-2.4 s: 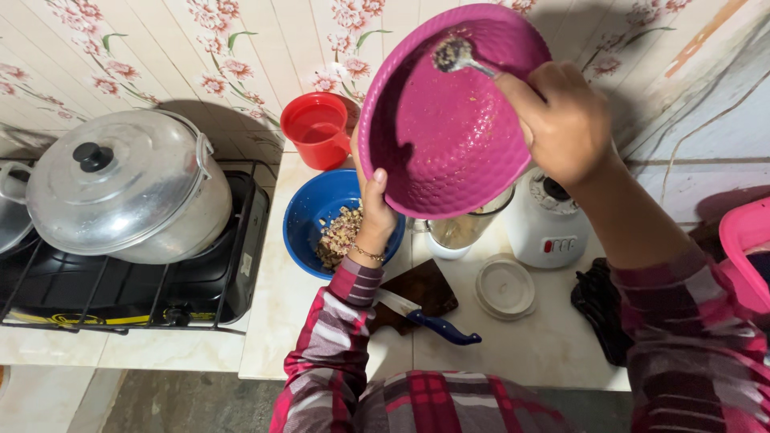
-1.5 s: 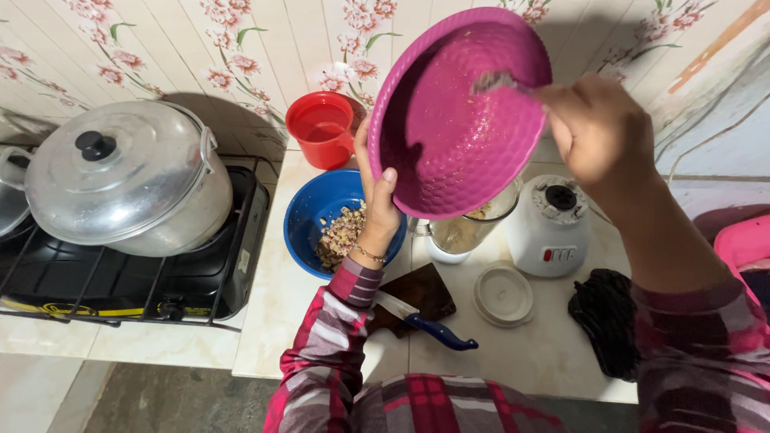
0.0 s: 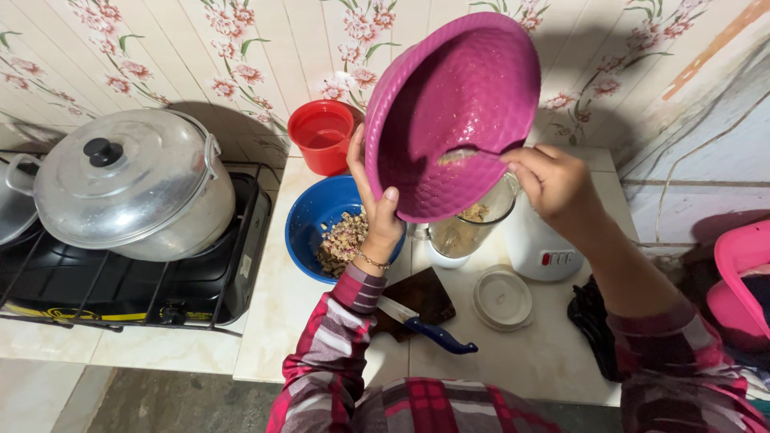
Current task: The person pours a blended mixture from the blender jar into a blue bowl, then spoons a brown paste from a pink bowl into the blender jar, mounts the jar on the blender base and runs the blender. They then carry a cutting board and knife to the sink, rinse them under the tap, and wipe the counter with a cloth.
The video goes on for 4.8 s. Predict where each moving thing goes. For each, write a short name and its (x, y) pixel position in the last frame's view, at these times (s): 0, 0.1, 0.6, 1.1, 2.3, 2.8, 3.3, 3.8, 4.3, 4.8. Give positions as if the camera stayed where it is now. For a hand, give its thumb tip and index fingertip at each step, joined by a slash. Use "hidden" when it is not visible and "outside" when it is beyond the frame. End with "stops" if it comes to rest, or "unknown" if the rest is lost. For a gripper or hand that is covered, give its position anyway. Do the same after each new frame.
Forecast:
pink plastic bowl: (452, 117) (450, 116) (446, 116) (447, 115) (372, 105) (368, 110) (397, 122) (332, 136) (299, 176) (345, 160)
metal spoon: (476, 155) (478, 140) (490, 126) (441, 166) hidden (516, 170) (434, 163) (384, 174) (352, 206) (393, 191)
glass blender jar: (467, 226) (467, 226) (467, 226) (467, 226) (467, 226) (467, 226) (467, 226) (467, 226) (426, 224) (463, 212)
left hand: (393, 189)/(358, 127) (389, 190)/(357, 128) (385, 194)/(353, 130) (383, 192)/(357, 135) (342, 183)/(309, 147) (324, 181)/(320, 154) (343, 172)/(333, 150) (291, 192)/(285, 175) (263, 231)/(253, 213) (318, 217)/(305, 202)
right hand: (517, 163)/(507, 153) (526, 155)/(513, 146) (532, 149)/(522, 140) (487, 177)/(476, 169) (530, 214)/(526, 205) (555, 181)/(545, 178) (474, 157)/(461, 154) (427, 272)/(422, 249) (419, 244)/(417, 222) (512, 228)/(500, 247)

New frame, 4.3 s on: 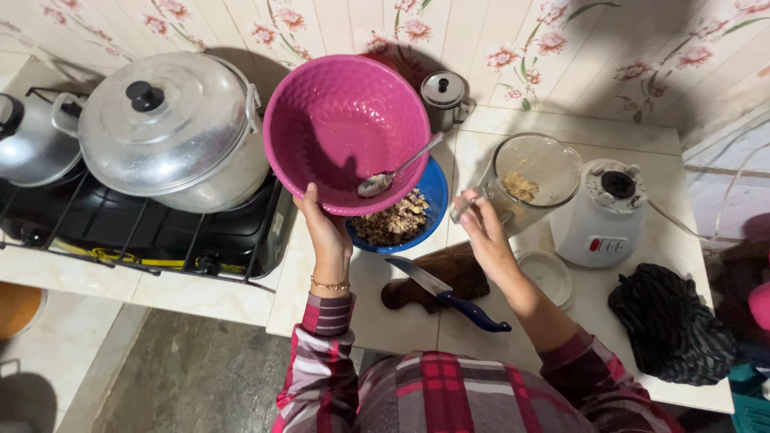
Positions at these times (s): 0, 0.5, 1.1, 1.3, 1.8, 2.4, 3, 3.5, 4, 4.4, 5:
pink plastic bowl: (346, 135) (401, 122) (524, 97) (571, 118) (550, 144) (670, 130) stops
metal spoon: (397, 171) (451, 160) (584, 134) (632, 150) (590, 154) (753, 138) stops
glass blender jar: (525, 184) (542, 179) (722, 188) outside outside outside outside outside outside outside outside
left hand: (310, 188)/(300, 170) (365, 178)/(352, 163) (463, 152)/(440, 137) (502, 163)/(480, 151) (486, 176)/(466, 174) (562, 185)/(548, 161) (647, 221)/(614, 161) (631, 220)/(598, 159) (623, 215)/(595, 156) (625, 213)/(590, 157) (627, 219)/(597, 168)
right hand: (465, 216)/(464, 193) (566, 207)/(550, 226) outside/(753, 260) outside outside outside outside outside outside outside outside

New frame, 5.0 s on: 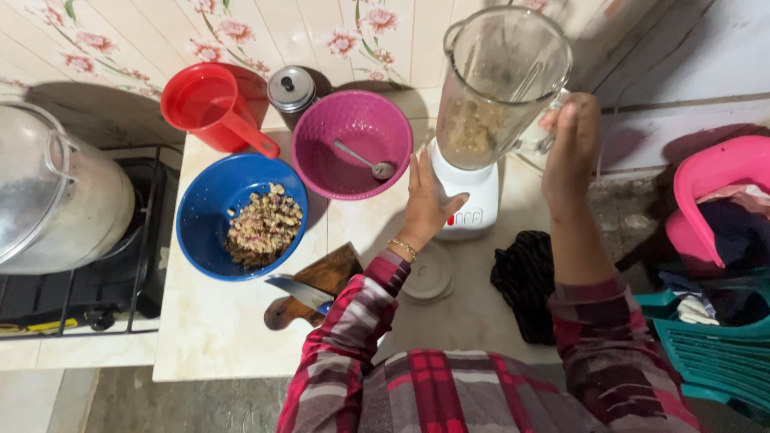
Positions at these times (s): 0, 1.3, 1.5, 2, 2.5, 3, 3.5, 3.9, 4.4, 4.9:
glass blender jar: (493, 90) (481, 105) stops
white blender lid: (428, 273) (456, 188) (497, 99) (502, 27) (504, 32) (503, 40) (494, 55) (500, 45) (511, 43) (511, 43)
left hand: (465, 201)/(424, 153) (412, 223)/(413, 194) (453, 165)/(468, 143) (472, 96)/(500, 64) (452, 96)/(492, 64) (463, 88)/(498, 56) (472, 81)/(487, 48) (445, 110)/(434, 68) (478, 215)/(431, 155) (475, 212)/(431, 155)
right hand: (570, 107)/(561, 113) (509, 194)/(507, 162) (555, 95)/(558, 60) (572, 8)/outside (556, 12)/outside (547, 20)/(540, 8) (503, 45)/(497, 6) (545, 51)/(547, 5) (535, 83)/(568, 22) (534, 87)/(569, 25)

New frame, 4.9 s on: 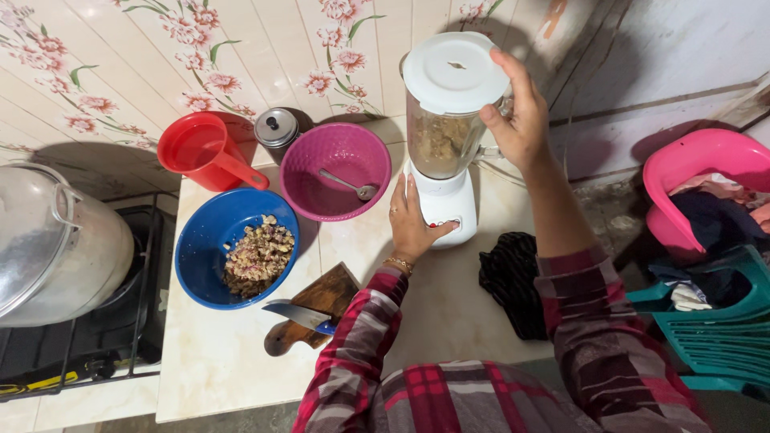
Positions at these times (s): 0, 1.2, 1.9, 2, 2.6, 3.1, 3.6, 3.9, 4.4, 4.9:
small wooden cutting board: (315, 308) (315, 308) (326, 311) (324, 308) (315, 317) (279, 359) (196, 387) (168, 406) outside outside
blue-handled knife: (314, 321) (314, 321) (317, 346) (315, 339) (283, 358) outside outside (133, 417) outside outside
left hand: (456, 224)/(409, 176) (455, 242)/(405, 193) (290, 329)/(286, 311) (286, 349)/(270, 324) (292, 364)/(263, 350) (247, 406)/(248, 392) outside/(201, 414) outside/(174, 423) outside outside
right hand: (479, 106)/(500, 53) (506, 121)/(532, 73) (387, 329)/(383, 312) (369, 347)/(362, 324) (343, 358)/(332, 331) (247, 420)/(236, 395) (203, 432)/(190, 408) (220, 399)/(212, 382) (142, 426)/(135, 426) outside

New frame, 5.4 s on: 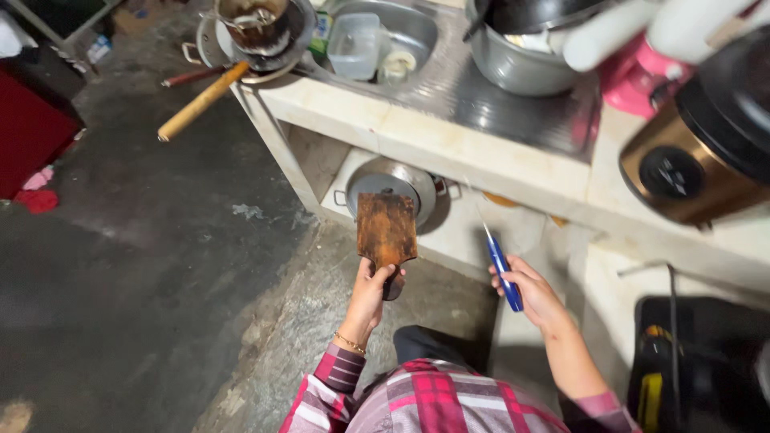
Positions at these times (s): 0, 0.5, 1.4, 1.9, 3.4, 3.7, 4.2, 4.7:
small wooden cutting board: (386, 232) (336, 143) (291, 47) (312, 34) (320, 37) (323, 24) (314, 12) (322, 20)
blue-handled knife: (493, 247) (405, 94) outside outside outside outside outside outside
left hand: (392, 265)/(389, 248) (340, 178)/(337, 160) (296, 78)/(297, 69) (315, 57)/(316, 51) (319, 45)/(322, 46) (314, 24)/(321, 31) (312, 22)/(310, 21) (303, 9)/(310, 17)
right hand: (505, 273)/(495, 258) (415, 121)/(425, 107) outside outside outside outside outside outside

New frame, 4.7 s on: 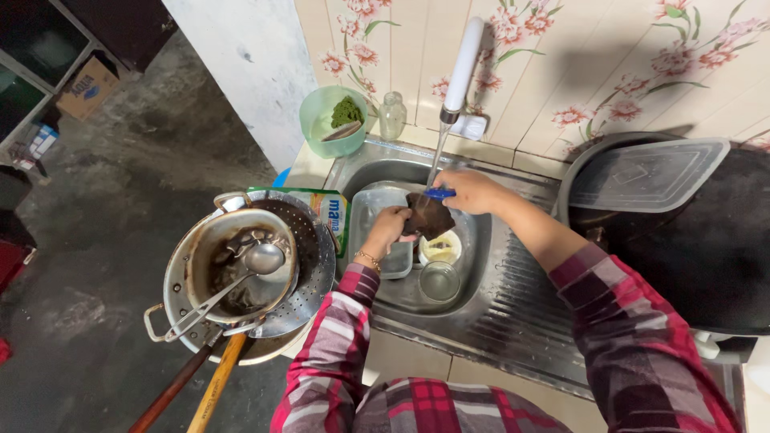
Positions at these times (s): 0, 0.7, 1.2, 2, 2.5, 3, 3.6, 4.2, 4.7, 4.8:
small wooden cutting board: (428, 215) (435, 217) (425, 208) (421, 208) (417, 191) (427, 191) (441, 219) (438, 217) stops
blue-handled knife: (436, 192) (442, 198) (437, 193) (429, 186) (445, 183) (459, 153) (459, 160) (466, 152) (467, 176) (463, 182)
white tap handle: (473, 125) (473, 125) (473, 125) (473, 125) (473, 125) (473, 125) (465, 137) (477, 136) (454, 149) (454, 149)
left hand: (409, 209)/(415, 210) (426, 223)/(429, 216) (408, 202)/(418, 203) (409, 214)/(412, 196) (429, 212)/(435, 188) (410, 205)/(409, 185) (421, 212)/(422, 205) (420, 230)/(420, 214) (418, 240)/(426, 224) (415, 239)/(423, 223)
right hand: (446, 203)/(438, 186) (438, 194)/(436, 195) (438, 193)/(433, 195) (435, 193)/(428, 185) (455, 193)/(448, 179) (467, 162)/(461, 153) (472, 155)/(466, 144) (474, 165)/(477, 139) (470, 194)/(471, 175) (468, 198)/(472, 188)

